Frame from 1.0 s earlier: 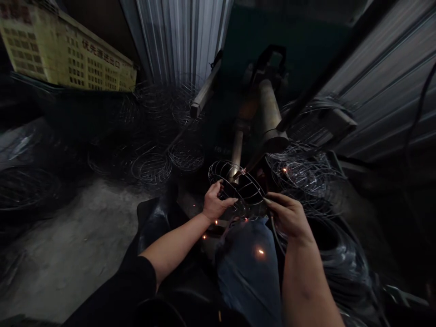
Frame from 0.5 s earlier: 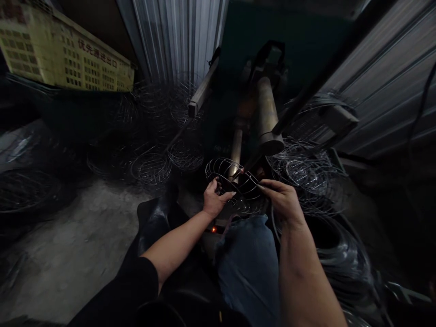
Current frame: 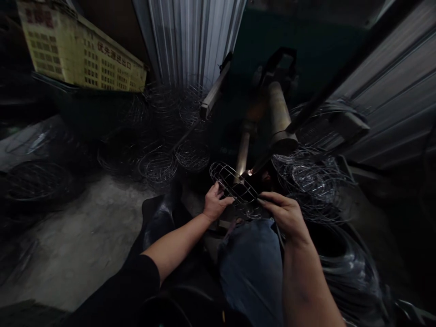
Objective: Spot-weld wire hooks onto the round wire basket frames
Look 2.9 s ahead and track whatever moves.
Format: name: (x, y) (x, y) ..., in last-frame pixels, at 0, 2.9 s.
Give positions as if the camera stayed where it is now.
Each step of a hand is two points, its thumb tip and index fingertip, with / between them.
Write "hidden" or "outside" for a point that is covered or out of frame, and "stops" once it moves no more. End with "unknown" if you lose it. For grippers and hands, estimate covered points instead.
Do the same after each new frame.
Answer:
left hand: (234, 199)/(225, 182) outside

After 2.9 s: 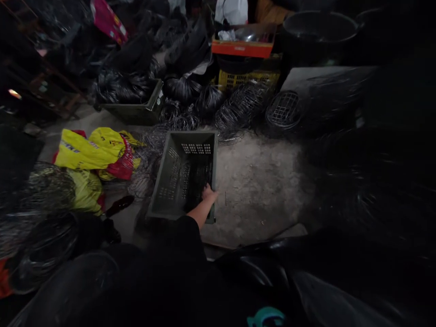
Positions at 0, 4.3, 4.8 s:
left hand: (219, 191)/(211, 183) outside unknown

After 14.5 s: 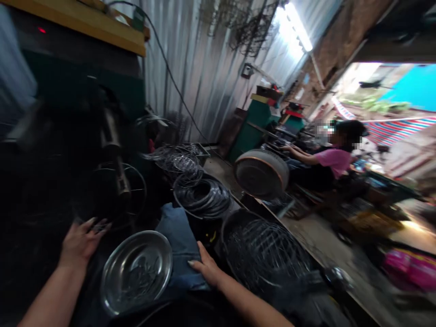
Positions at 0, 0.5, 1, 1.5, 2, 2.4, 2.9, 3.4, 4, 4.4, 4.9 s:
large round wire basket frame: (112, 198) (114, 202) (115, 203) (115, 202) (114, 197) (111, 184) (115, 184) (115, 185) (112, 189) stops
blue denim cloth: (181, 247) (164, 240) stops
bunch of small wire hooks: hidden hidden hidden hidden hidden hidden hidden hidden (116, 298) (123, 281) (128, 281)
left hand: (99, 219)/(90, 221) (93, 225)/(84, 221) (92, 226)/(83, 223) (91, 226)/(78, 222) (86, 215)/(63, 217) (90, 192)/(68, 194) (94, 193)/(75, 194) (93, 196)/(68, 201) (90, 200)/(68, 203) (88, 201)/(65, 203) (89, 201)/(64, 204)
right hand: (189, 265)/(196, 243) (182, 226)/(191, 211) (168, 231)/(174, 216) (171, 230)/(174, 218) (127, 305)/(122, 303) (133, 281)/(126, 291) (145, 253)/(138, 256) (132, 270)/(128, 276) (119, 299)/(114, 302) (119, 284)/(118, 287) (124, 288)/(124, 278)

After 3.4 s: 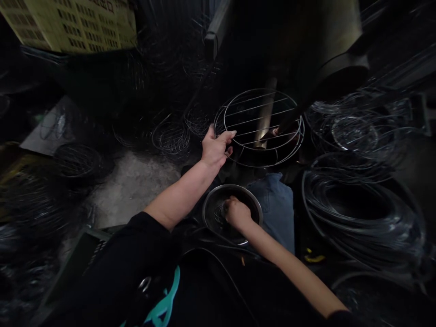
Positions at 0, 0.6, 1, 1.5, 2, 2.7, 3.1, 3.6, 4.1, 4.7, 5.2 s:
large round wire basket frame: (260, 126) (255, 129) (253, 130) (253, 130) (253, 129) (260, 127) (261, 130) (255, 119) (261, 116) (262, 116) (263, 113)
bunch of small wire hooks: hidden (214, 216) (224, 218) (227, 220) (282, 211) (287, 208) (288, 209) (283, 210) (266, 149) (270, 149) (272, 148)
left hand: (236, 130)/(213, 122) (232, 135)/(213, 124) (231, 134)/(211, 124) (231, 135)/(210, 124) (232, 135)/(215, 124) (237, 133)/(220, 124) (238, 131)/(220, 124) (232, 123)/(213, 114) (240, 120)/(217, 111) (239, 120)/(221, 110) (241, 116)/(218, 108)
right hand: (230, 210)/(225, 209) (216, 219)/(212, 216) (222, 218)/(219, 217) (223, 222)/(225, 214) (275, 209)/(280, 205) (278, 205)/(281, 205) (277, 206)/(281, 207) (278, 210)/(277, 206) (263, 149)/(262, 149) (265, 148)/(266, 148) (267, 146)/(269, 146)

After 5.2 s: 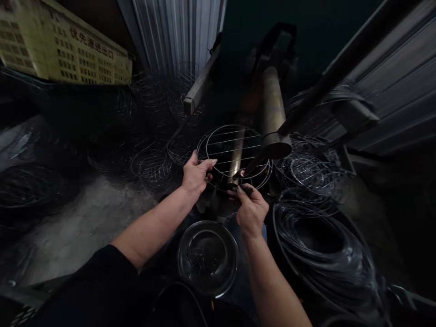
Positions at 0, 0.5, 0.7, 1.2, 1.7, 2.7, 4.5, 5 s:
bunch of small wire hooks: (243, 189) (245, 187) (246, 185) (247, 187) (246, 196) (261, 249) (259, 251) (260, 253)
right hand: (238, 187)/(241, 186) (241, 185)/(243, 185) (240, 183)/(243, 183) (241, 182)/(244, 184) (239, 193)/(250, 192) (252, 244)/(259, 245) (250, 248)/(259, 250) (251, 250)/(259, 252)

